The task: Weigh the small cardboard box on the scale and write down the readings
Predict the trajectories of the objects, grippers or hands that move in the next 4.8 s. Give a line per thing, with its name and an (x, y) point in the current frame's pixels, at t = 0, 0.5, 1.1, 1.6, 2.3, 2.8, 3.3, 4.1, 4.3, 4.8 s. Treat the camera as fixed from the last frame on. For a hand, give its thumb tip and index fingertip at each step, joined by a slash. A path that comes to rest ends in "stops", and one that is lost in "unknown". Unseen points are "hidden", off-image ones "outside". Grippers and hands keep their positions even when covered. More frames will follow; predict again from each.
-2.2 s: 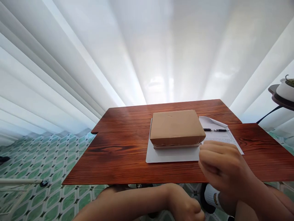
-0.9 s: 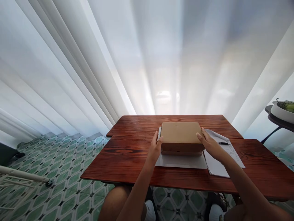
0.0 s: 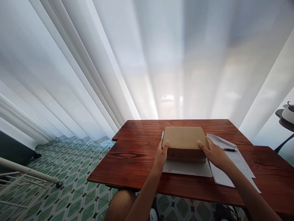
small brown cardboard box: (185, 142) (184, 141) (172, 137) (148, 134) (138, 141) (138, 144) (138, 145) (135, 145) stops
left hand: (167, 140)/(167, 137) (165, 140)/(165, 136) (151, 138)/(152, 132) (126, 139)/(126, 133) (116, 146)/(115, 139) (119, 147)/(115, 145) (119, 147)/(116, 147) (118, 141)/(121, 138) (128, 140)/(134, 141) (165, 149)/(165, 156)
right hand: (199, 141)/(204, 137) (199, 140)/(205, 135) (182, 144)/(189, 132) (156, 144)/(163, 128) (142, 147)/(147, 133) (141, 150)/(147, 136) (142, 150)/(147, 135) (155, 140)/(158, 140) (166, 140)/(168, 145) (188, 153)/(188, 160)

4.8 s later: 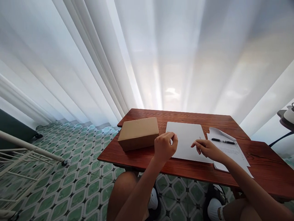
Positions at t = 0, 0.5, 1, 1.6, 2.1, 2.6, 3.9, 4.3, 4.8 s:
black pen: (223, 141) (223, 141) (223, 141) (222, 140) (233, 129) (271, 161) (261, 154) (261, 155) (267, 157)
left hand: (174, 136)/(174, 143) (197, 154)/(194, 162) (220, 179)/(218, 183) (250, 185)/(253, 185) (247, 186)/(251, 183) stops
right hand: (194, 142)/(192, 148) (218, 139)/(212, 142) (233, 141)/(229, 137) (228, 143)/(228, 141) (238, 141)/(240, 142) (245, 145)/(252, 151) (239, 147)/(246, 155) (239, 147)/(246, 154) (241, 145)/(247, 152)

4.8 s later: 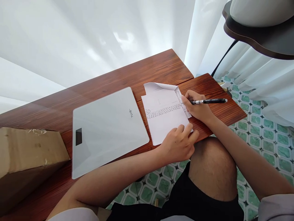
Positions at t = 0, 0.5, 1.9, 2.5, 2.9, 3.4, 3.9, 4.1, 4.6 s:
small brown cardboard box: (25, 161) (25, 161) (25, 161) (25, 161) (25, 161) (34, 155) (40, 150) (41, 150) (34, 148)
black pen: (207, 101) (186, 105) (176, 100) (179, 99) stops
left hand: (190, 142)/(192, 137) (191, 142)/(192, 139) outside/(14, 180) outside outside outside outside outside outside
right hand: (181, 97)/(188, 104) (184, 100)/(184, 91) (185, 97)/(181, 93) (191, 93)/(188, 91) (117, 104)/(119, 96) (0, 157)/(44, 123) unknown

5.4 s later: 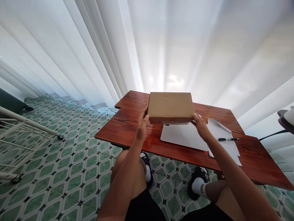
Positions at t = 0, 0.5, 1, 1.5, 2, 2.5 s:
small brown cardboard box: (170, 107) (189, 116) (192, 118) (190, 119) stops
left hand: (147, 114)/(149, 106) (167, 122)/(168, 113) (170, 125)/(172, 116) stops
right hand: (195, 114)/(187, 109) (217, 126)/(206, 119) (220, 129)/(209, 123) (217, 130)/(209, 124) stops

